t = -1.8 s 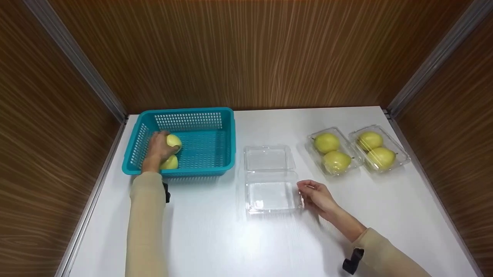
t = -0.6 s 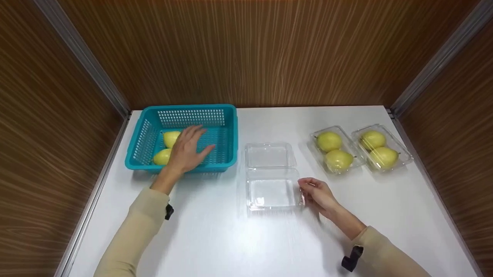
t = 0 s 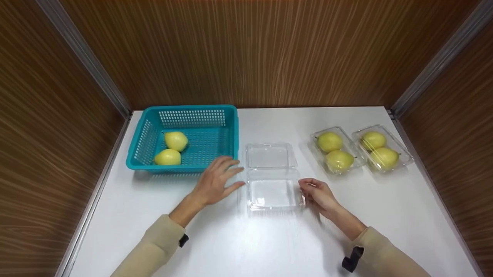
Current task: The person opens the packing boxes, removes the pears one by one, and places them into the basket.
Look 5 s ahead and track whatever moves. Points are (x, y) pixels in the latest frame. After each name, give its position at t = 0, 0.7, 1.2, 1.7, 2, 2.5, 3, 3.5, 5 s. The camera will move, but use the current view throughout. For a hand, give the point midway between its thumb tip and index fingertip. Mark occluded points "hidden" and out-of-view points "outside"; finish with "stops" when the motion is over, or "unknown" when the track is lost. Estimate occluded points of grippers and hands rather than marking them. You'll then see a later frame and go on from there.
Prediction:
empty clear plastic clamshell box: (273, 178) (273, 178) (273, 178) (272, 178) (272, 177) (271, 171) (272, 166) (273, 163) (273, 153)
left hand: (247, 173) (264, 202) (265, 207) (265, 207) (264, 204) (264, 198) (265, 192) (267, 188) (268, 176)
right hand: (303, 182) (302, 181) (303, 181) (302, 181) (301, 179) (301, 173) (303, 167) (302, 169) (288, 176)

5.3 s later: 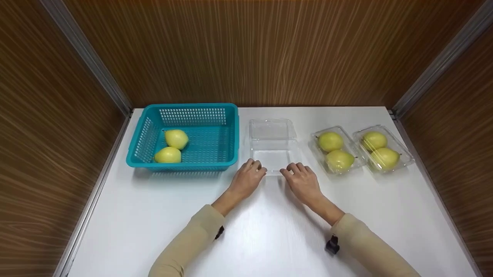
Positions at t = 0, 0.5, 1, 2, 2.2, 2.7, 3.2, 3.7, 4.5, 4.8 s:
empty clear plastic clamshell box: (273, 148) (272, 141) (270, 136) (270, 131) stops
left hand: (268, 170) (268, 160) (266, 155) (271, 159) (266, 160) (238, 163) (221, 164) stops
right hand: (289, 170) (287, 161) (285, 155) (291, 151) (299, 152) (321, 155) (334, 155) (338, 156) (340, 160) (340, 163)

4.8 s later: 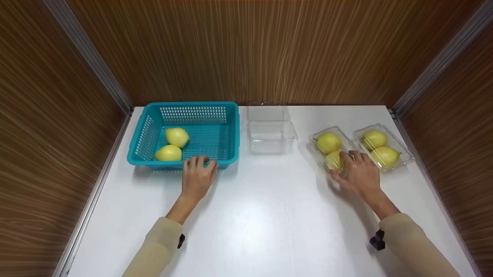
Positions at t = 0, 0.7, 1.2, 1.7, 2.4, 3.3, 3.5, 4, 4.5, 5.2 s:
clear clamshell box with two pears: (334, 152) (330, 158) (325, 164) (320, 169) (311, 175) (297, 179) (294, 179) (286, 180) (278, 182) (270, 185)
right hand: (340, 161) (337, 168) (334, 175) (330, 181) (324, 187) (311, 190) (307, 191) (300, 191) (293, 192) (286, 195)

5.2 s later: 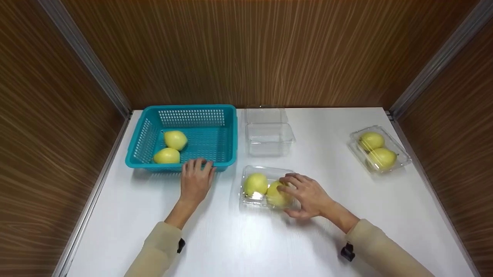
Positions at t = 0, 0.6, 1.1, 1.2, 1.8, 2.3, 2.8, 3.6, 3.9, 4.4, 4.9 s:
left hand: (219, 164) (230, 183) (234, 198) (237, 200) (253, 204) (264, 205) (267, 204) (267, 203) (267, 201) stops
right hand: (284, 197) (297, 189) (302, 183) (303, 184) (303, 184) (301, 185) (301, 185) (300, 188) (299, 192) (297, 196) (294, 201)

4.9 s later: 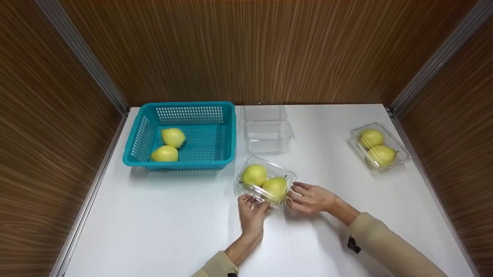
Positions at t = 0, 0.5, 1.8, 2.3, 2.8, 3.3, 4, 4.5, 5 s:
left hand: (266, 196) (264, 196) (264, 201) (260, 199) (241, 187) (235, 177) (239, 174) (241, 177) (244, 182)
right hand: (294, 199) (291, 198) (297, 182) (301, 178) (302, 176) (303, 176) (303, 174) (305, 169) (307, 163)

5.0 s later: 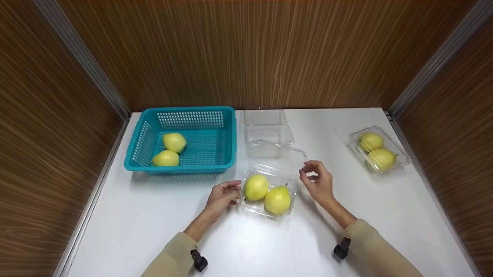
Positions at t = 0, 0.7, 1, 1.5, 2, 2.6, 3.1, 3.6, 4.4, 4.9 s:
clear clamshell box with two pears: (270, 183) (272, 184) (273, 186) (273, 188) (272, 190) (271, 192) (271, 195) stops
left hand: (244, 186) (247, 192) (249, 197) (251, 205) (250, 210) (250, 212) stops
right hand: (307, 166) (305, 162) (305, 162) (302, 162) (299, 164) (297, 166) (297, 169) (296, 172) (302, 189) (301, 197)

